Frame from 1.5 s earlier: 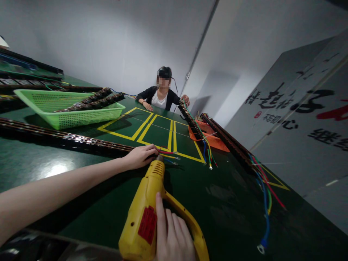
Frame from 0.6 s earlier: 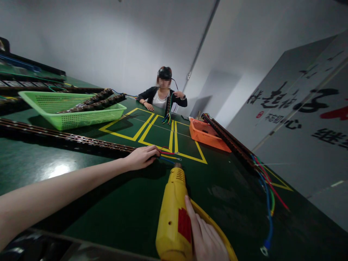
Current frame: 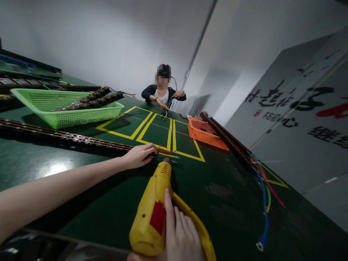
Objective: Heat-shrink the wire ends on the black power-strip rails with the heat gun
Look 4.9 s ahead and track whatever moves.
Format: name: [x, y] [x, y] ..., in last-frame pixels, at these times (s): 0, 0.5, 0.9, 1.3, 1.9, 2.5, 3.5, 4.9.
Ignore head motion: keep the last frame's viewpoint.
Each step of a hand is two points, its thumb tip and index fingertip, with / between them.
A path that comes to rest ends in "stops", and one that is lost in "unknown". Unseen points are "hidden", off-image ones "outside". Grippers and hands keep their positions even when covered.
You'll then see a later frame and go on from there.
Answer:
yellow heat gun: [156, 207] [145, 209] [163, 208] [178, 205] [150, 206] [159, 207] [157, 202] [166, 209]
left hand: [152, 156]/[157, 155] [152, 157]/[157, 155] [151, 157]/[157, 155] [152, 157]/[156, 156] [151, 158]/[157, 155] [151, 157]/[157, 155] [160, 150]/[161, 152] [159, 156]/[162, 156]
right hand: [133, 250]/[171, 191] outside/[165, 188] outside/[177, 192] [160, 238]/[193, 192] [119, 256]/[167, 191] [132, 257]/[174, 190] [129, 245]/[171, 189] [143, 260]/[180, 195]

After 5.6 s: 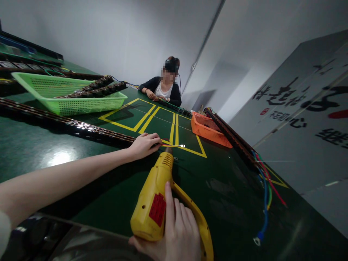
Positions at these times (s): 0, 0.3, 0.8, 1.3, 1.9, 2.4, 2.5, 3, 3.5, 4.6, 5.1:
yellow heat gun: [156, 196] [155, 196] [151, 196] [147, 192] [172, 193] [159, 191] [152, 192] [148, 192] [152, 192] [155, 189] [152, 193]
left hand: [160, 146]/[161, 145] [161, 145]/[161, 144] [160, 144]/[162, 144] [159, 146]/[166, 144] [161, 152]/[170, 145] [161, 148]/[165, 141] [161, 149]/[165, 143] [158, 152]/[165, 143] stops
right hand: [130, 243]/[172, 185] [127, 242]/[170, 185] [120, 243]/[166, 183] [117, 236]/[163, 180] [150, 234]/[185, 186] [132, 232]/[174, 181] [124, 233]/[167, 181] [139, 231]/[164, 179] [163, 223]/[172, 209] [160, 222]/[175, 204] [159, 228]/[173, 207]

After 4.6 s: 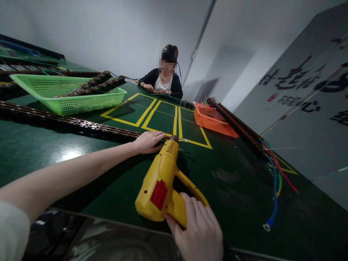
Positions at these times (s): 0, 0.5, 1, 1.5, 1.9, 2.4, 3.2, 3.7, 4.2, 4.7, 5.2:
yellow heat gun: [161, 181] [159, 186] [178, 182] [172, 183] [154, 186] [161, 184] [177, 181] [164, 184] [155, 185] [154, 184] [171, 183]
right hand: [168, 213]/[182, 195] [168, 218]/[180, 197] [185, 215]/[198, 198] [179, 214]/[192, 197] [162, 218]/[177, 196] [172, 217]/[183, 196] [184, 213]/[198, 195] [171, 217]/[185, 196] [159, 218]/[176, 191] [136, 227]/[169, 166] [156, 216]/[185, 170]

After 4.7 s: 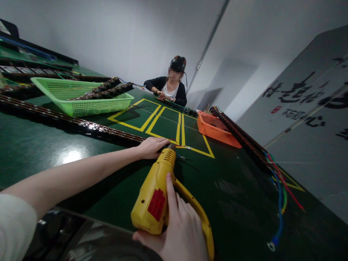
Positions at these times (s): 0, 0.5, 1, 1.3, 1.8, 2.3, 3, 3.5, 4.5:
yellow heat gun: [157, 191] [174, 190] [171, 191] [155, 191] [159, 191] [166, 192] [175, 193] [162, 192] [173, 194]
left hand: [164, 153]/[171, 144] [166, 152]/[171, 145] [167, 151]/[171, 145] [165, 153]/[170, 144] [165, 152]/[171, 144] [166, 152]/[179, 144] [169, 150]/[173, 144] [166, 143]/[165, 145] [167, 144]/[166, 146]
right hand: [136, 234]/[173, 174] [157, 224]/[188, 179] [154, 223]/[187, 179] [133, 231]/[172, 178] [137, 234]/[176, 176] [146, 232]/[180, 180] [158, 232]/[191, 183] [140, 231]/[179, 180] [155, 236]/[187, 184]

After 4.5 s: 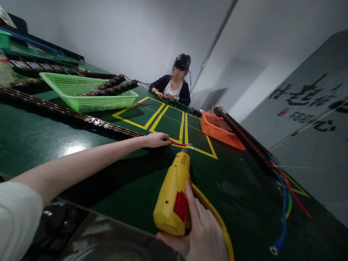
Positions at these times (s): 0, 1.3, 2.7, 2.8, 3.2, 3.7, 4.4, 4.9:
yellow heat gun: [176, 193] [173, 193] [178, 193] [172, 192] [160, 192] [176, 191] [170, 190] [160, 190]
right hand: [158, 233]/[190, 183] [154, 232]/[186, 183] [161, 227]/[191, 185] [153, 229]/[186, 184] [141, 231]/[175, 181] [160, 228]/[190, 184] [152, 223]/[184, 180] [140, 227]/[174, 180]

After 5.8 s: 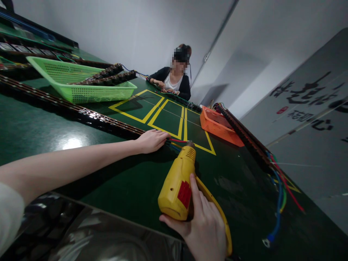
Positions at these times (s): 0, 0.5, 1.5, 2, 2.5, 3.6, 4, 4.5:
yellow heat gun: [181, 183] [170, 185] [175, 182] [178, 181] [159, 187] [175, 179] [162, 184] [156, 190]
black power-strip rail with wires: [88, 116] [90, 117] [93, 116] [93, 116] [96, 117] [91, 116] [89, 115] [78, 111]
left hand: [166, 141]/[170, 138] [167, 141]/[170, 139] [166, 141]/[170, 138] [166, 141]/[171, 138] [167, 142]/[169, 138] [166, 141]/[170, 138] [165, 141]/[170, 138] [160, 127]/[161, 127]
right hand: [167, 212]/[195, 176] [152, 217]/[185, 176] [156, 215]/[189, 174] [159, 214]/[192, 174] [136, 229]/[178, 176] [154, 208]/[188, 171] [140, 219]/[178, 174] [146, 221]/[171, 181]

